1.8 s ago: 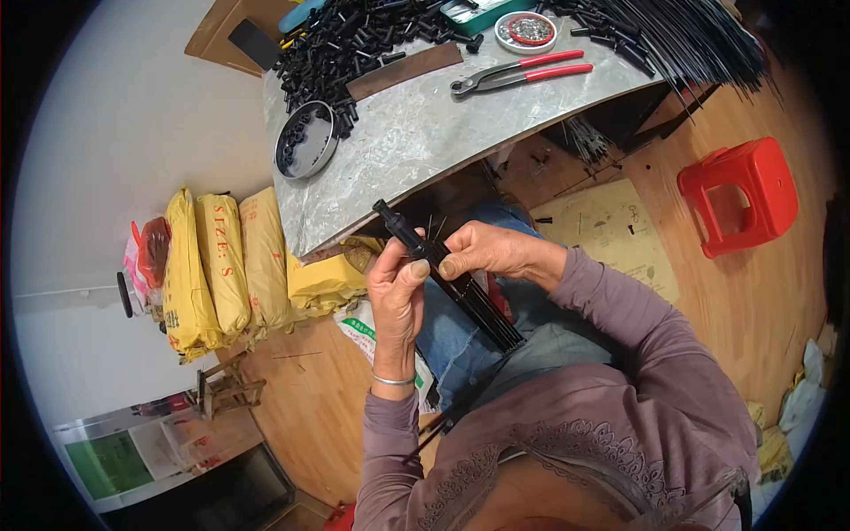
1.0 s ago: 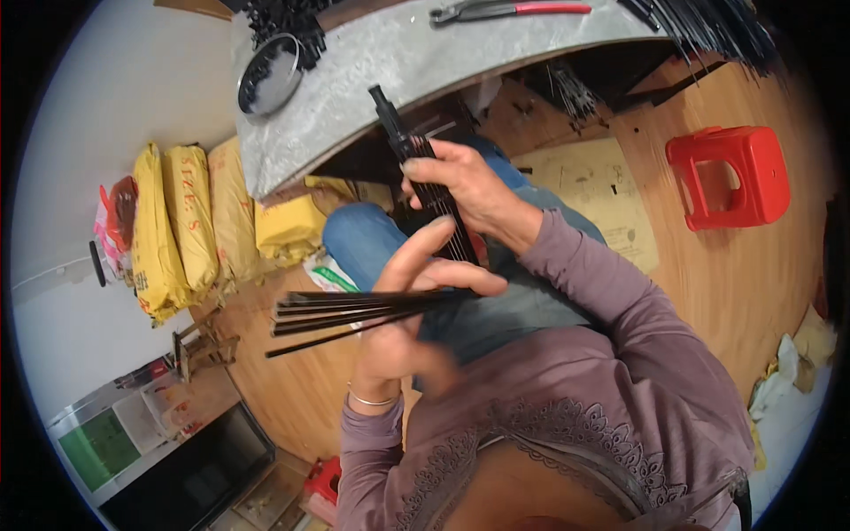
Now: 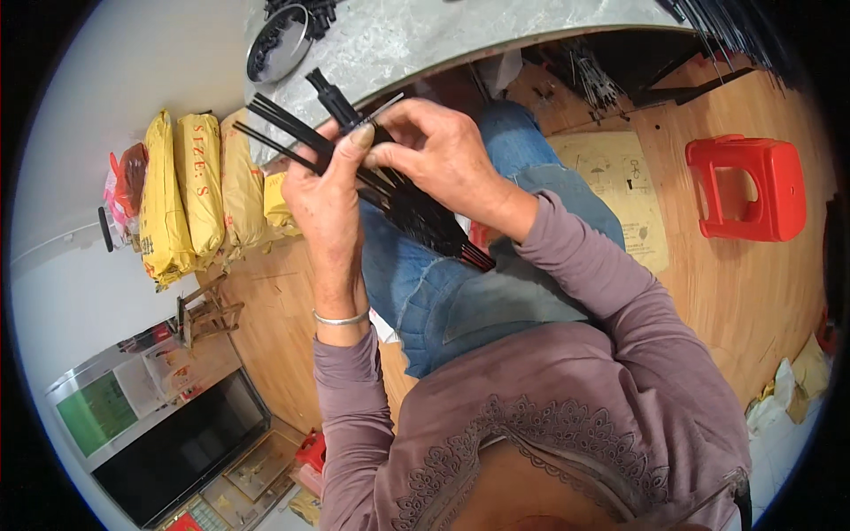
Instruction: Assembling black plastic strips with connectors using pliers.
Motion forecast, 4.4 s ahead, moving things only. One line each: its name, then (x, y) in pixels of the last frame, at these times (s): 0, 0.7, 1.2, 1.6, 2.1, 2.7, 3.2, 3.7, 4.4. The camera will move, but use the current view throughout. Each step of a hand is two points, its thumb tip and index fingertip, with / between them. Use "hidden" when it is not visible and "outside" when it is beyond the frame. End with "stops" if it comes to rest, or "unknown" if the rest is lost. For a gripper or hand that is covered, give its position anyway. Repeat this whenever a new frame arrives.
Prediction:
bundle of black umbrella ribs with connector: (396, 196) (390, 217) (395, 217) (409, 206) (401, 195) (393, 191) (397, 198) (398, 192) (391, 203)
red-handled pliers: outside outside outside outside outside outside outside (527, 1) (470, 115)
left hand: (359, 131)/(351, 120) (350, 171)/(345, 151) (350, 177)/(346, 151) (344, 161)/(372, 141) (332, 133)/(366, 125) (338, 137)/(373, 127) (357, 152)/(382, 131) (355, 139)/(393, 145) (340, 147)/(379, 143)
right hand: (379, 152)/(386, 131) (364, 191)/(396, 191) (373, 188)/(396, 194) (373, 182)/(388, 152) (372, 145)/(381, 116) (406, 142)/(408, 148) (448, 70)/(454, 74) (534, 19)/(555, 4) (511, 117)/(495, 102)

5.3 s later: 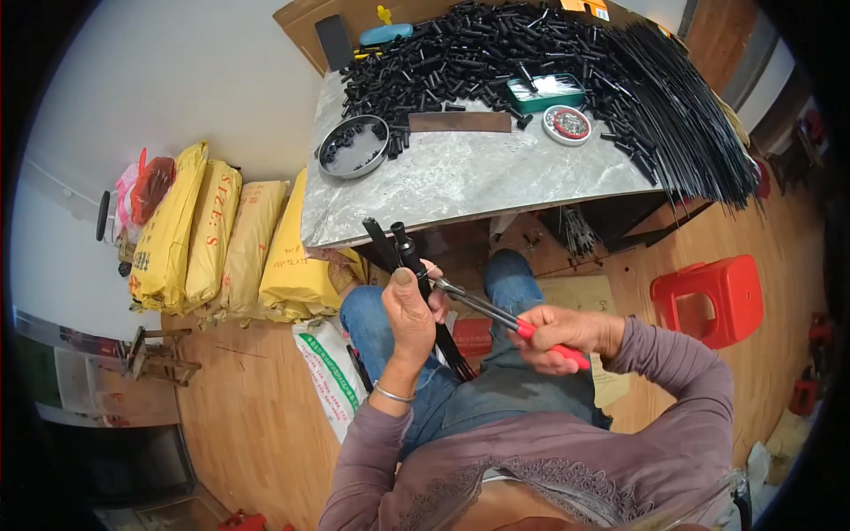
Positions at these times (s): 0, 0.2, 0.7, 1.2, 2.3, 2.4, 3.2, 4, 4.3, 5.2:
red-handled pliers: (509, 320) (499, 296) (504, 311) (507, 311) (505, 285) (503, 285) (505, 260) (506, 315) (498, 316) (512, 312)
left hand: (399, 271)/(435, 275) (403, 278)/(432, 278) (398, 286)/(432, 284) (399, 292)/(437, 288) (409, 272)/(447, 275) (406, 271)/(445, 274) (413, 266)/(433, 272) (422, 259)/(433, 268) (399, 268)/(433, 268) (414, 286)/(446, 280)
right hand: (524, 344)/(521, 353) (521, 321)/(510, 310) (520, 333)/(517, 328) (514, 347)/(509, 344) (536, 298)/(537, 278) (535, 297)/(534, 278) (538, 267)/(524, 248) (514, 346)/(511, 336) (510, 328)/(514, 331) (529, 322)/(527, 321)

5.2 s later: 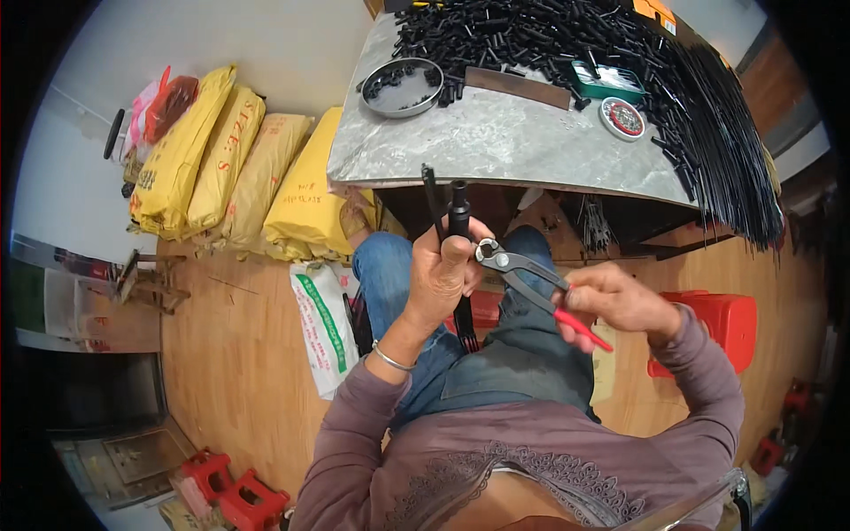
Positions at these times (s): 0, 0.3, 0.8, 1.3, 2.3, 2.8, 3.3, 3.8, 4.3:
bundle of black umbrella ribs with connector: (461, 281) (460, 281) (467, 278) (466, 270) (474, 255) (484, 253) (458, 270) (453, 281) (444, 276)
red-handled pliers: (545, 289) (549, 294) (531, 327) (532, 298) (620, 112) (641, 103) (509, 194) (469, 199) (484, 206)
left hand: (462, 239)/(486, 241) (455, 240)/(483, 248) (453, 241)/(491, 255) (453, 230)/(491, 249) (457, 190)/(487, 213) (470, 191)/(496, 205) (440, 219)/(472, 207) (434, 227)/(459, 233) (417, 219)/(454, 205)
right hand: (563, 303)/(559, 302) (565, 332)/(558, 326) (546, 321)/(542, 363) (535, 317)/(516, 332) (618, 116)/(623, 115) (616, 107)/(617, 118) (481, 211)/(472, 229) (463, 198)/(462, 204) (458, 218)/(454, 234)

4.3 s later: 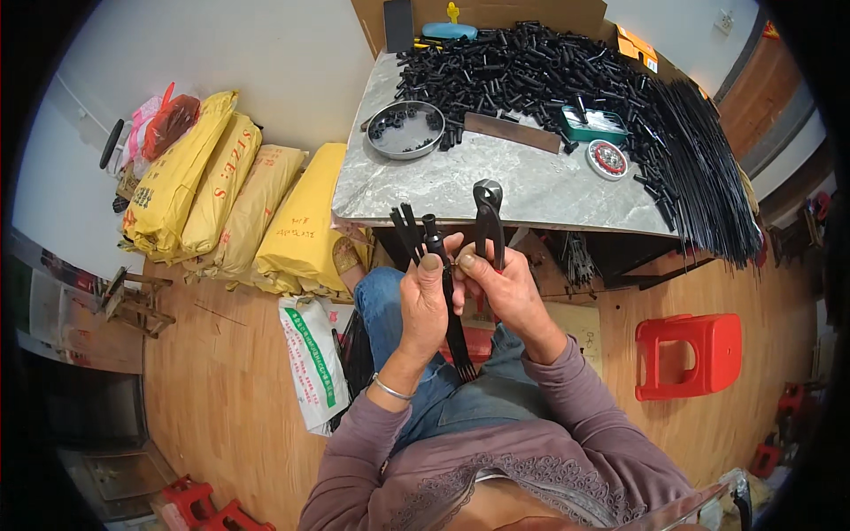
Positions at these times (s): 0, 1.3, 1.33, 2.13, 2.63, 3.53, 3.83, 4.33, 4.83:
bundle of black umbrella ribs with connector: (450, 308) (458, 306) (458, 306) (457, 305) (454, 302) (460, 306) (460, 302) (463, 296) (344, 242)
red-handled pliers: (489, 244) (502, 257) (503, 254) (504, 254) (502, 251) (533, 314) (544, 317) (522, 277) (539, 195)
left hand: (428, 255)/(459, 242) (444, 258)/(478, 247) (443, 257)/(477, 246) (445, 252)/(473, 243) (436, 246)/(481, 253) (439, 243)/(483, 276) (437, 237)/(480, 270) (445, 224)/(482, 245) (168, 177)/(218, 173)
right hand: (465, 254)/(460, 269) (475, 259)/(465, 266) (475, 260)/(466, 268) (476, 259)/(468, 264) (490, 274)/(475, 267) (510, 327)/(521, 338) (518, 321)/(515, 328) (513, 291)/(523, 280) (522, 205)/(536, 183)

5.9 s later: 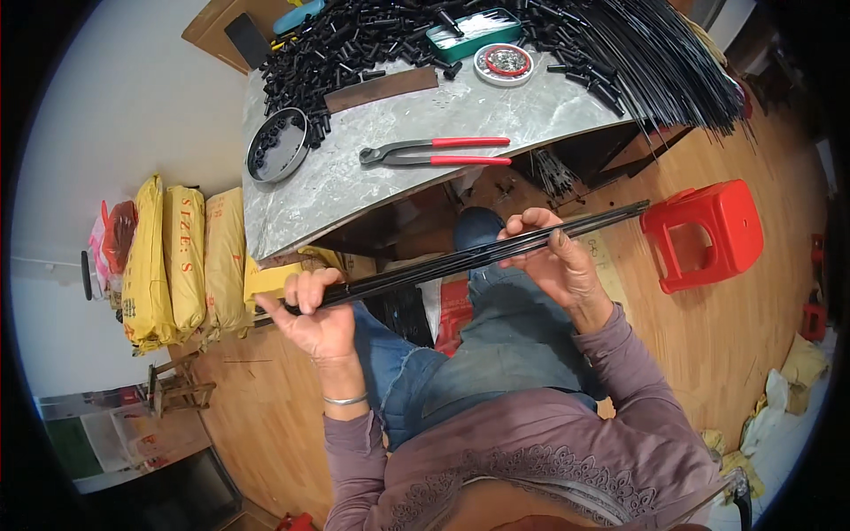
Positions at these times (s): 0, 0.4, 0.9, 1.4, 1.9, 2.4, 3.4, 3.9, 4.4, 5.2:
bundle of black umbrella ribs with connector: (445, 265) (423, 276) (502, 240) (405, 285) (408, 300) (402, 306) (388, 246) (399, 253) (402, 258) (398, 263)
left hand: (254, 294)/(292, 305) (220, 325)/(256, 332) (395, 282)/(435, 288) (387, 266)/(381, 247) (384, 270)/(385, 263) (366, 277)/(383, 283) (306, 132)/(301, 122) (301, 137)/(295, 132) (308, 139)/(303, 132) (291, 132)/(292, 135)
right hand: (559, 233)/(525, 214) (551, 261)/(523, 222) (520, 201)/(511, 212) (407, 295)/(424, 284) (395, 281)/(409, 273) (399, 298)/(400, 287) (382, 230)/(384, 228) (381, 223)/(385, 228) (386, 230)/(390, 234) (378, 233)/(383, 240)

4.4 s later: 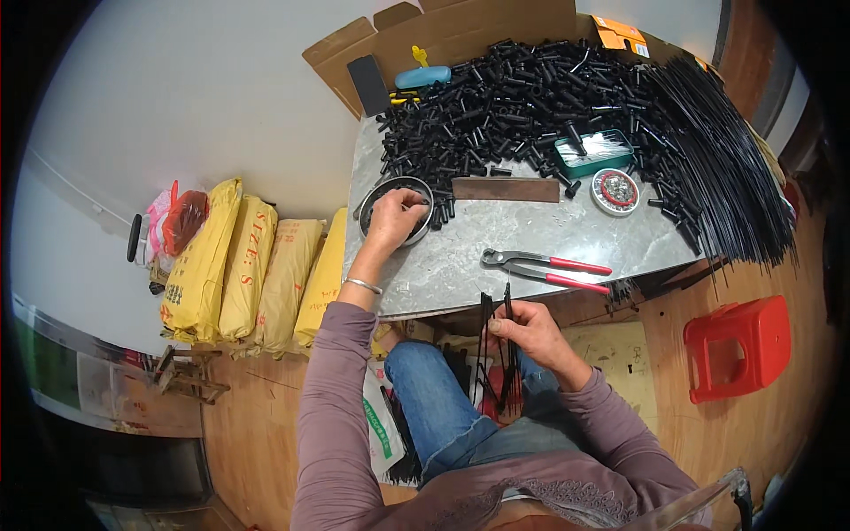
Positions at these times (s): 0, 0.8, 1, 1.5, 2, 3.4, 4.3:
bundle of black umbrella ribs with connector: (498, 353) (495, 357) (494, 356) (485, 370) stops
small black plastic cap: hidden hidden (453, 255) (459, 315) (452, 315) (468, 317) (465, 320)
left hand: (420, 210)/(415, 201) (411, 202)/(409, 204) (443, 252)/(447, 265) (450, 314)/(465, 318) (438, 306)/(453, 309) (455, 307)/(458, 309) (449, 310)/(449, 310)
right hand: (491, 325)/(491, 329) (485, 327)/(485, 334) (479, 329)/(478, 333) (466, 346)/(466, 352) (465, 348)/(464, 355) (472, 344)/(471, 356) (467, 343)/(470, 349)

